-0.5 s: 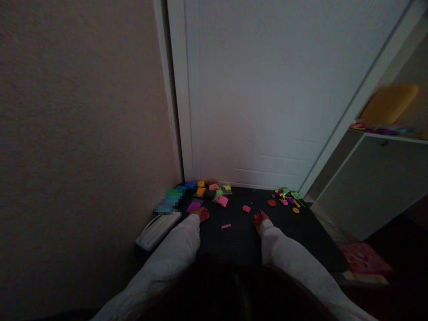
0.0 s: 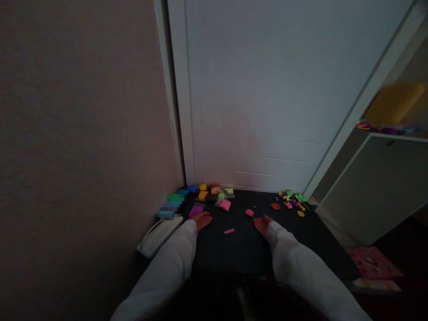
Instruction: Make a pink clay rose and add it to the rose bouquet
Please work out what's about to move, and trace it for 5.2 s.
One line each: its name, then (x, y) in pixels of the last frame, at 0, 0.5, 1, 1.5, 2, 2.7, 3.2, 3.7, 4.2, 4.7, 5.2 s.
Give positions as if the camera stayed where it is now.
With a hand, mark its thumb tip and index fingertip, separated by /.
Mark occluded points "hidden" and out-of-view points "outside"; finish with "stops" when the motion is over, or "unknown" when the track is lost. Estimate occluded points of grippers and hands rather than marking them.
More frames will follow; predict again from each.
left hand: (207, 209)/(209, 209) (215, 222)/(217, 220) (222, 240)/(228, 231) (223, 241)/(230, 229) (223, 241)/(231, 227) (219, 237)/(224, 232) (217, 235)/(223, 231) stops

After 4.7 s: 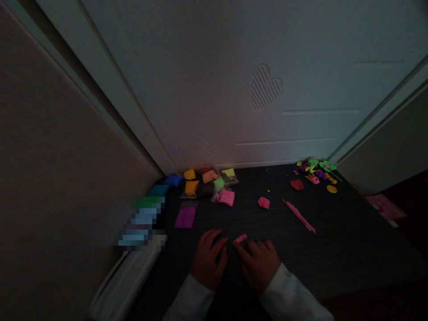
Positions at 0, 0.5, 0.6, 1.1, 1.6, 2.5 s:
left hand: (223, 248)/(229, 239) (222, 249)/(229, 240) (223, 252)/(231, 242) (228, 256)/(238, 241) (238, 257)/(244, 237) (238, 251)/(243, 237)
right hand: (243, 261)/(234, 242) (243, 259)/(236, 242) (244, 259)/(237, 242) (248, 254)/(242, 239) (252, 246)/(247, 237) (254, 245)/(250, 238)

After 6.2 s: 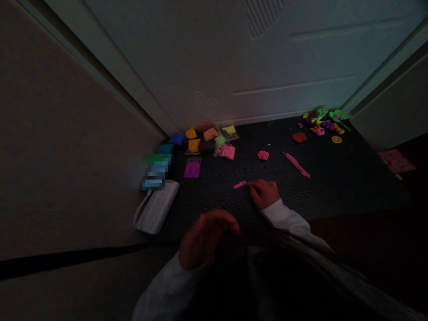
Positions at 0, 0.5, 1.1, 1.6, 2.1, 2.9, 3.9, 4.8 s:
left hand: (213, 215)/(231, 217) (231, 187)/(236, 184) (235, 190)/(241, 183) (238, 191)/(244, 183) (237, 191)/(243, 182) (240, 192)/(245, 183) (238, 192)/(243, 183) (226, 197)/(230, 191)

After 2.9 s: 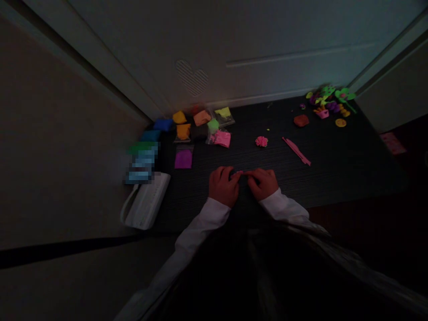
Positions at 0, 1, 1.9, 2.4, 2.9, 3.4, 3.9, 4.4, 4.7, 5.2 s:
left hand: (237, 181)/(242, 172) (235, 182)/(240, 172) (221, 187)/(226, 181) (222, 188)/(227, 180) (222, 188)/(227, 180) (223, 188)/(227, 180) (223, 188)/(227, 180) (224, 186)/(228, 177) (227, 184)/(231, 177) (228, 186)/(233, 178)
right hand: (250, 178)/(243, 174) (246, 181)/(242, 171) (247, 182)/(242, 174) (237, 189)/(231, 180) (238, 189)/(231, 179) (240, 189)/(231, 179) (240, 188)/(233, 179) (241, 185)/(236, 174) stops

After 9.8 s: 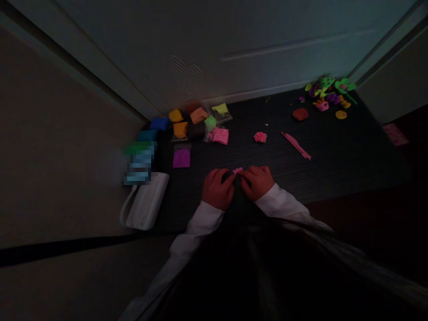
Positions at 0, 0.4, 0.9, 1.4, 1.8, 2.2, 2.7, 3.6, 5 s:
left hand: (231, 184)/(236, 174) (231, 184)/(236, 174) (232, 184)/(237, 173) (232, 183)/(237, 175) (232, 183)/(236, 173) (233, 183)/(237, 173) (236, 182)/(241, 171) (235, 182)/(240, 172) (235, 174)/(234, 171)
right hand: (243, 179)/(238, 174) (243, 179)/(238, 171) (242, 179)/(238, 172) (243, 178)/(238, 170) (243, 178)/(238, 171) (243, 178)/(238, 170) (244, 177)/(239, 170) (248, 175)/(243, 170) (247, 173)/(244, 167)

